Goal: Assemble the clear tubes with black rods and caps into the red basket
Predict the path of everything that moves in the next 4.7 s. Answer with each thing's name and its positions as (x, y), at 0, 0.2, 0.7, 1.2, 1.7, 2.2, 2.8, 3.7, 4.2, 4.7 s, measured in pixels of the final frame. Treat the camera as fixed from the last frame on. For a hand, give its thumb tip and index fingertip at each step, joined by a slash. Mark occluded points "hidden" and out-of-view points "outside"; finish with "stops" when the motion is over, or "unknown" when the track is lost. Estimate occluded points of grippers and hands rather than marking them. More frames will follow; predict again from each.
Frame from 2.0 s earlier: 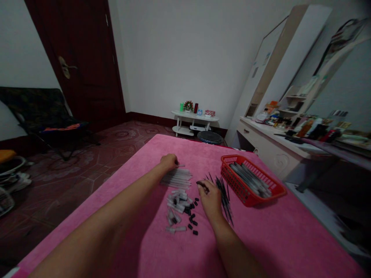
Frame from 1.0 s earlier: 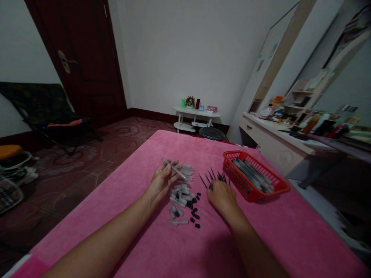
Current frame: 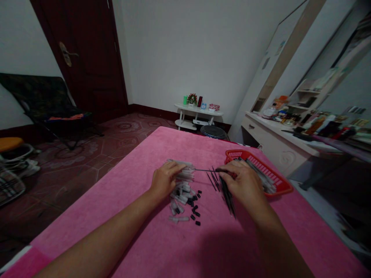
clear pen tube: (179, 168) (179, 171) (180, 173) (175, 169) (179, 173) (181, 174) (182, 176) (183, 178) stops
thin black rod: (205, 171) (203, 173) (193, 175) hidden hidden hidden hidden hidden hidden hidden
small black cap: hidden hidden hidden (199, 192) (201, 178) (199, 177) (199, 177) (198, 180) stops
left hand: (175, 176)/(188, 167) (177, 180)/(189, 170) (178, 182)/(192, 172) (177, 174)/(184, 166) (176, 180)/(189, 172) (176, 182)/(190, 173) (176, 183)/(191, 174) (179, 184)/(192, 177) (179, 184)/(192, 178) (182, 185)/(193, 180)
right hand: (222, 171)/(217, 170) (222, 172)/(216, 171) (204, 176)/(202, 167) (203, 191)/(196, 188) (202, 180)/(199, 175) (200, 179)/(200, 177) (202, 179)/(199, 177) (198, 180)/(197, 181) (198, 178)/(201, 190) (197, 180)/(199, 187)

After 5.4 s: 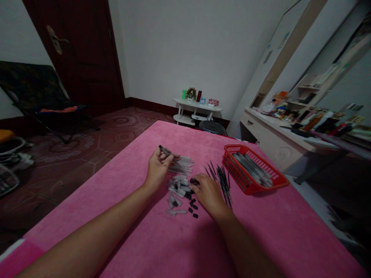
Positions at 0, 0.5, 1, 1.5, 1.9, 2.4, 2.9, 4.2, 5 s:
clear pen tube: (171, 158) (174, 159) (174, 160) (175, 161) (176, 163) (176, 164) (179, 167) (188, 165) (248, 163)
small black cap: (161, 147) (164, 148) (160, 154) (161, 153) (161, 153) (161, 155) (163, 159) hidden hidden
clear pen cap: hidden (196, 175) (196, 175) (194, 174) (193, 173) (193, 174) (196, 176) (206, 172) hidden
left hand: (174, 154)/(170, 154) (178, 157)/(174, 154) (174, 155)/(174, 157) (177, 156)/(174, 158) (176, 157)/(173, 158) (178, 158)/(174, 159) (181, 161)/(177, 161) (174, 152)/(171, 166) (178, 164)/(178, 166)
right hand: (192, 185)/(191, 183) (196, 176)/(194, 172) (197, 171)/(199, 171) (193, 176)/(193, 168) (195, 175)/(193, 173) (196, 175)/(193, 174) (198, 175)/(194, 176) (207, 174)/(203, 173) (262, 164)/(265, 167)

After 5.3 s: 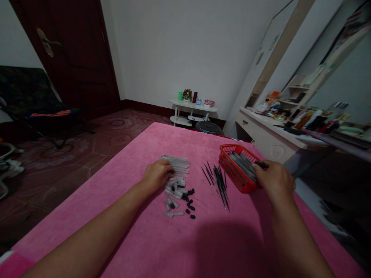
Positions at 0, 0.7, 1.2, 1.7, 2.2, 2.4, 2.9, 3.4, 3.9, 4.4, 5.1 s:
clear pen tube: hidden hidden (172, 162) (161, 156) (164, 157) (167, 158) (166, 158) (170, 160) (174, 168) (177, 169) (178, 170)
thin black rod: hidden hidden (204, 178) (188, 172) (186, 174) (191, 172) (169, 158) hidden hidden hidden hidden
small black cap: hidden hidden hidden hidden hidden hidden hidden (193, 189) (193, 174) stops
left hand: (172, 174)/(174, 174) (173, 172)/(175, 167) (172, 164)/(175, 163) (163, 153)/(163, 156) (168, 155)/(166, 157) (171, 157)/(170, 159) (166, 158)/(168, 157) (170, 159)/(169, 161) (180, 165)/(177, 165) (182, 166)/(178, 166) (183, 167)/(181, 168)
right hand: (253, 164)/(257, 164) (211, 187)/(213, 185) (213, 185)/(214, 185) (200, 185)/(197, 187) (201, 186)/(197, 188) (205, 178)/(200, 180) (197, 177)/(192, 176) (197, 191)/(193, 191) (194, 175)/(194, 174) (194, 176)/(193, 175) (194, 173)/(194, 178)

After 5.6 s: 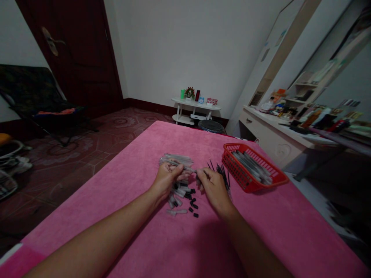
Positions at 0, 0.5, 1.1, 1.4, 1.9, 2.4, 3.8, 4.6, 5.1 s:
clear pen tube: (181, 169) (181, 169) (181, 169) (181, 169) (171, 155) (176, 158) (193, 172) (192, 175) (230, 150)
small black cap: (197, 173) (196, 174) (195, 174) (195, 173) (168, 172) (166, 166) (177, 176) (200, 156) (213, 145)
clear pen cap: hidden hidden hidden hidden hidden hidden (209, 169) (207, 176) (249, 156)
left hand: (186, 166)/(184, 166) (186, 167)/(186, 169) (186, 166)/(184, 167) (186, 166)/(184, 166) (174, 156)/(177, 152) (178, 161)/(181, 158) (190, 174)/(194, 178) (185, 178)/(189, 174) (183, 167)/(183, 152)
right hand: (197, 171)/(197, 180) (197, 171)/(196, 182) (197, 172)/(196, 181) (196, 172)/(195, 181) (206, 177)/(204, 177) (192, 184)/(190, 183) (211, 168)/(206, 168) (206, 175)/(202, 175) (253, 157)/(252, 154)

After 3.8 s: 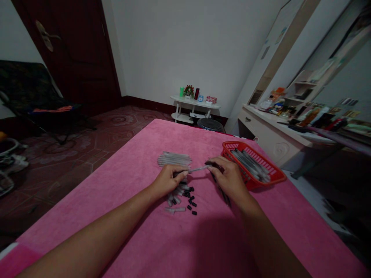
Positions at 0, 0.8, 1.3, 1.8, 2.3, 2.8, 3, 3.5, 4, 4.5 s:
clear pen tube: (192, 170) (191, 173) (229, 148) (257, 162) hidden hidden hidden hidden hidden hidden
small black cap: (175, 175) (199, 154) (212, 143) hidden hidden hidden hidden hidden hidden hidden
clear pen cap: (208, 167) (205, 174) (248, 154) hidden hidden hidden hidden hidden hidden hidden
clear pen tube: hidden hidden hidden hidden hidden hidden (171, 157) (176, 162) (177, 163) (178, 165)
small black cap: hidden hidden hidden hidden hidden hidden (191, 188) (194, 175) stops
left hand: (189, 172)/(192, 176) (183, 176)/(188, 172) (181, 165)/(182, 150) (173, 165)/(176, 164) (173, 170)/(177, 168) unknown
right hand: (210, 166)/(205, 166) (204, 173)/(201, 174) (252, 155)/(250, 152) (271, 163)/(277, 163) (216, 167)/(212, 166) (193, 189)/(190, 184) (193, 190)/(191, 188) (194, 175)/(195, 173) stops

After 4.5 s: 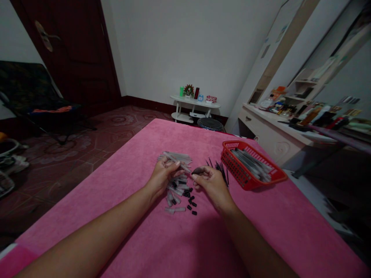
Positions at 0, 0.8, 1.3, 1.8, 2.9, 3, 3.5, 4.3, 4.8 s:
small black cap: (192, 174) (194, 175) (193, 173) (194, 177) (204, 190) (204, 190) (204, 190) (204, 190) (203, 186)
thin black rod: hidden hidden hidden hidden hidden hidden (196, 170) (187, 161) (175, 160)
left hand: (182, 163)/(177, 159) (184, 166)/(177, 161) (183, 165)/(177, 161) (184, 166)/(177, 162) (179, 162)/(174, 159) (178, 161)/(173, 159) (176, 160)/(172, 160) (175, 159)/(174, 159) (172, 158)/(170, 158)
right hand: (192, 175)/(195, 174) (195, 172)/(198, 173) (195, 173)/(197, 173) (194, 172)/(193, 181) (218, 177)/(219, 178) (219, 176)/(219, 177) (206, 177)/(203, 177) (213, 160)/(210, 160) (205, 188)/(202, 187)

